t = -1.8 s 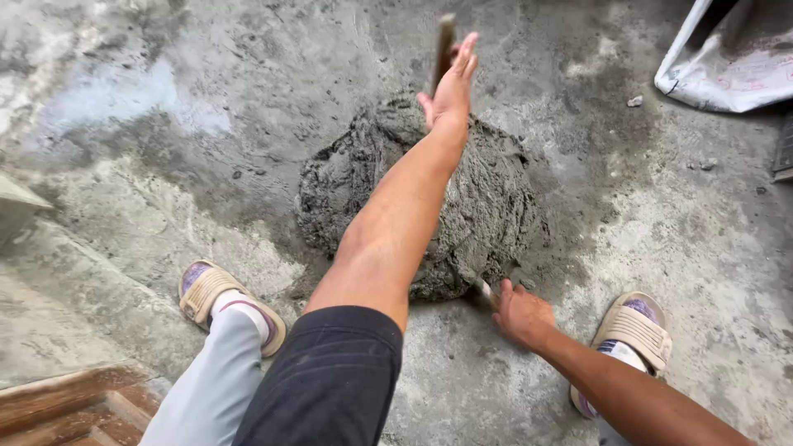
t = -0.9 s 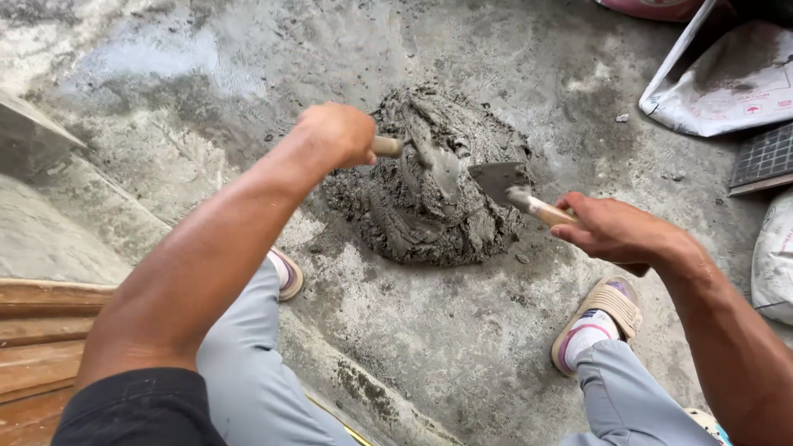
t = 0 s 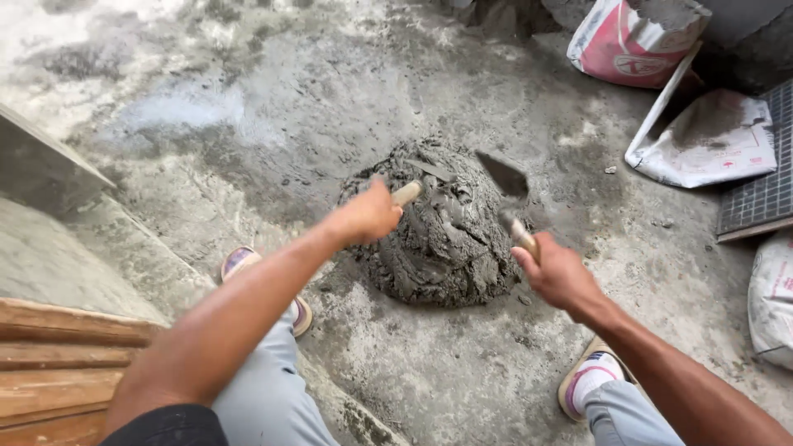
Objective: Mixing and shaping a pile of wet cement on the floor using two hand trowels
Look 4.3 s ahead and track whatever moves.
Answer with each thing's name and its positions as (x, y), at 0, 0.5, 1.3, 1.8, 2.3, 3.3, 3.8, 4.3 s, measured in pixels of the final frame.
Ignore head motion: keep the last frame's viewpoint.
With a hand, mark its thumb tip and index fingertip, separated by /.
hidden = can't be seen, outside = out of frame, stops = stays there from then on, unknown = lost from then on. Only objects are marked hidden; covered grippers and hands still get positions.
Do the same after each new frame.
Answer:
large pointed trowel with dark handle: (415, 188) (410, 207) (425, 211) (419, 209) (415, 187) (435, 211) (436, 214) (433, 208)
small trowel with light wooden handle: (513, 213) (464, 237) (470, 219) (491, 201) (459, 219) (487, 209) (450, 243) (474, 224)
left hand: (405, 215)/(379, 195) (405, 245)/(390, 232) (409, 250)/(398, 236) (400, 256)/(386, 246) (402, 244)/(381, 224) (412, 261)/(403, 239) (403, 258)/(401, 232) (410, 251)/(403, 233)
right hand: (512, 255)/(526, 259) (486, 271)/(498, 265) (495, 260)/(505, 259) (492, 236)/(505, 240) (491, 255)/(490, 246) (501, 234)/(499, 224) (471, 272)/(466, 260) (493, 255)/(486, 247)

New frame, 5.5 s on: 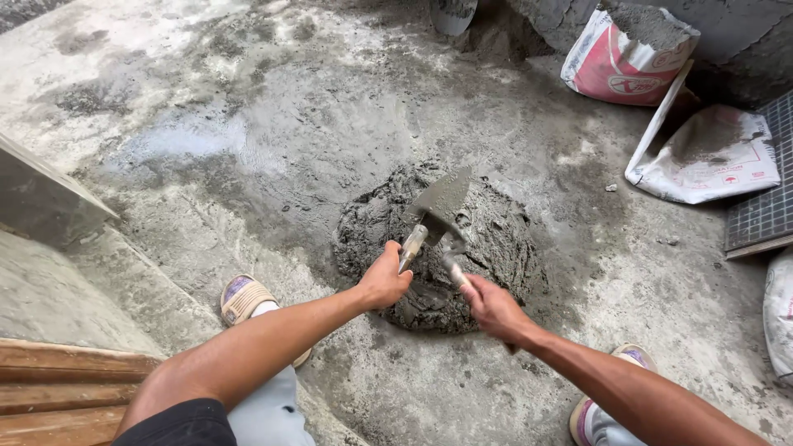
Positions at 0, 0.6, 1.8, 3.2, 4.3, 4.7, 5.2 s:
large pointed trowel with dark handle: (428, 217) (406, 214) (426, 225) (438, 218) (426, 213) (423, 208) (433, 223)
small trowel with light wooden handle: (451, 254) (467, 254) (479, 260) (462, 233) (468, 231) (467, 243) (492, 223)
left hand: (410, 275)/(400, 253) (401, 254)/(390, 245) (409, 264)/(401, 249) (409, 268)/(404, 246) (410, 261)/(399, 244) (400, 253)/(389, 238) (403, 266)/(394, 260)
right hand: (468, 288)/(463, 281) (494, 290)/(490, 266) (510, 291)/(505, 269) (484, 269)/(477, 257) (487, 263)/(484, 248) (492, 276)/(485, 257) (511, 253)/(505, 230)

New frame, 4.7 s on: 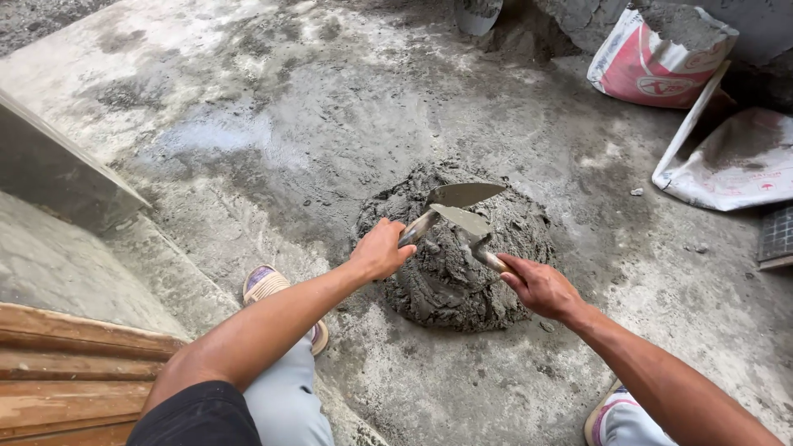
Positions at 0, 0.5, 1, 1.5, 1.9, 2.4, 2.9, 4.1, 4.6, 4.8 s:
large pointed trowel with dark handle: (436, 208) (445, 222) (447, 226) (441, 237) (447, 240) (423, 213) (418, 210) (422, 221) (395, 240) (394, 233)
small trowel with light wooden handle: (478, 243) (504, 224) (481, 246) (473, 252) (495, 240) (523, 210) (469, 225) (505, 234) (481, 293) (461, 304)
left hand: (412, 252)/(402, 237) (415, 264)/(407, 258) (415, 263)/(412, 261) (412, 263)/(409, 262) (413, 268)/(409, 269) (397, 255)/(391, 234) (403, 241)/(384, 238) (393, 257)/(379, 249) (354, 255)/(354, 241) (344, 252)/(346, 240)
right hand: (502, 276)/(497, 257) (522, 253)/(517, 231) (505, 276)/(500, 259) (500, 281)/(492, 266) (514, 261)/(507, 247) (522, 243)/(525, 237) (494, 263)/(494, 246) (511, 256)/(510, 267) (518, 318)/(527, 305) (496, 317)/(501, 302)

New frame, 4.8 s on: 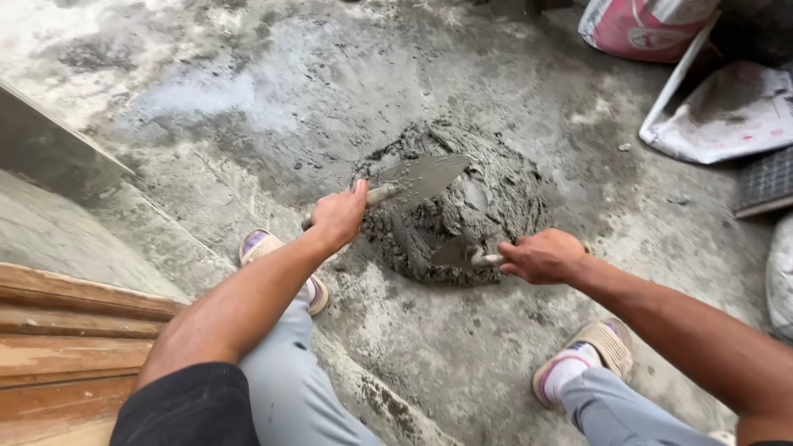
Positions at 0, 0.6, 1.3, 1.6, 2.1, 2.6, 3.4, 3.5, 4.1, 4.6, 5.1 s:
large pointed trowel with dark handle: (403, 187) (394, 167) (433, 159) (437, 179) (444, 176) (437, 168) (337, 193) (331, 201) (356, 214) (385, 185) (468, 184)
small trowel with light wooden handle: (471, 256) (515, 180) (537, 194) (530, 203) (511, 196) (501, 257) (472, 262) (463, 278) (454, 288) (454, 291) (463, 282)
left hand: (353, 206)/(355, 195) (384, 196)/(367, 194) (412, 183)/(398, 181) (420, 195)/(409, 189) (430, 205)/(418, 200) (418, 193)/(413, 185) (337, 230)/(330, 222) (332, 232)/(328, 226) (374, 243)/(378, 246) (407, 221)/(396, 219) (474, 222)/(459, 213)
right hand: (506, 268)/(510, 254) (542, 192)/(549, 198) (562, 215)/(566, 225) (551, 217)/(550, 229) (528, 210)/(527, 225) (528, 266)/(547, 260) (503, 278)/(511, 276) (495, 292)/(504, 293) (482, 298)/(493, 297) (484, 299)/(492, 298) (461, 298)/(466, 291)

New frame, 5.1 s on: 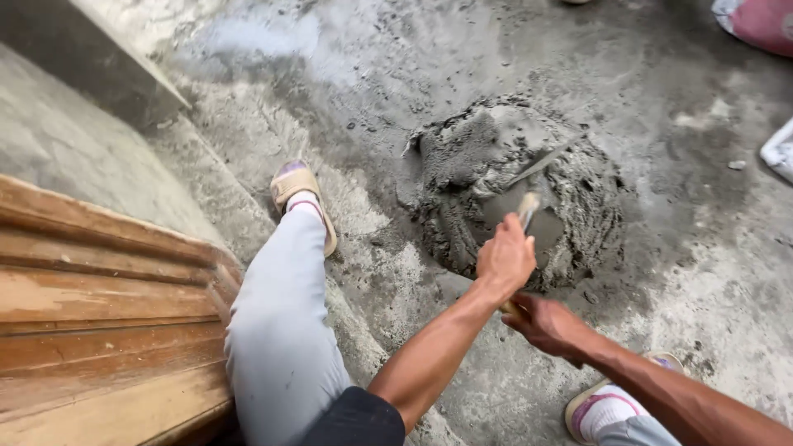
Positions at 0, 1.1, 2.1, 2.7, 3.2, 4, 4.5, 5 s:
large pointed trowel with dark handle: (530, 196) (452, 124) (436, 191) (472, 170) (361, 228) (479, 185) (507, 180) (499, 175)
small trowel with light wooden handle: (506, 307) (465, 216) (546, 175) (534, 190) (513, 203) (559, 187) (544, 178) (579, 164)
left hand: (529, 241)/(513, 227) (462, 176)/(443, 169) (461, 238)/(447, 231) (485, 232)/(462, 205) (397, 246)/(385, 253) (506, 237)/(485, 227) (498, 216)/(501, 222) (479, 203)/(479, 212)
right hand: (501, 326)/(507, 317) (472, 247)/(469, 261) (539, 200)/(538, 205) (544, 214)/(527, 229) (518, 226)/(510, 238) (556, 209)/(549, 218) (559, 212)/(557, 224) (591, 206)/(592, 213)

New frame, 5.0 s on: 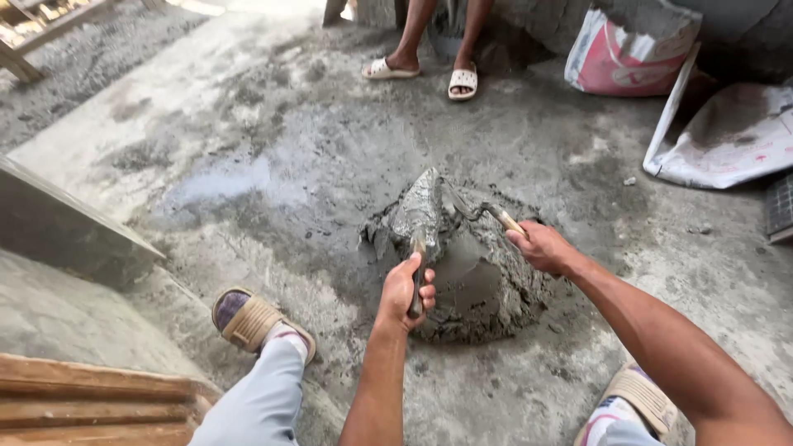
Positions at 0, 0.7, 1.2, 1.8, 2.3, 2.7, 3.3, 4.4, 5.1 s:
large pointed trowel with dark handle: (421, 229) (430, 215) (435, 225) (428, 220) (435, 218) (448, 237) (446, 240) (450, 244) (304, 273)
small trowel with light wooden handle: (488, 209) (508, 192) (503, 196) (501, 205) (478, 235) (504, 213) (484, 237) (526, 216) (598, 267)
left hand: (412, 254)/(415, 262) (424, 249)/(427, 254) (428, 256)/(433, 259) (423, 276)/(412, 256) (432, 275)/(419, 258) (430, 289)/(423, 269) (430, 292)/(421, 269) (426, 295)/(419, 270) (324, 277)/(332, 278)
right hand: (507, 239)/(513, 244) (517, 219)/(528, 230) (521, 221)/(526, 229) (527, 234)/(530, 248) (502, 261)/(509, 262) (517, 230)/(529, 248) (501, 260)/(515, 272) (529, 239)/(537, 250) (603, 272)/(620, 303)

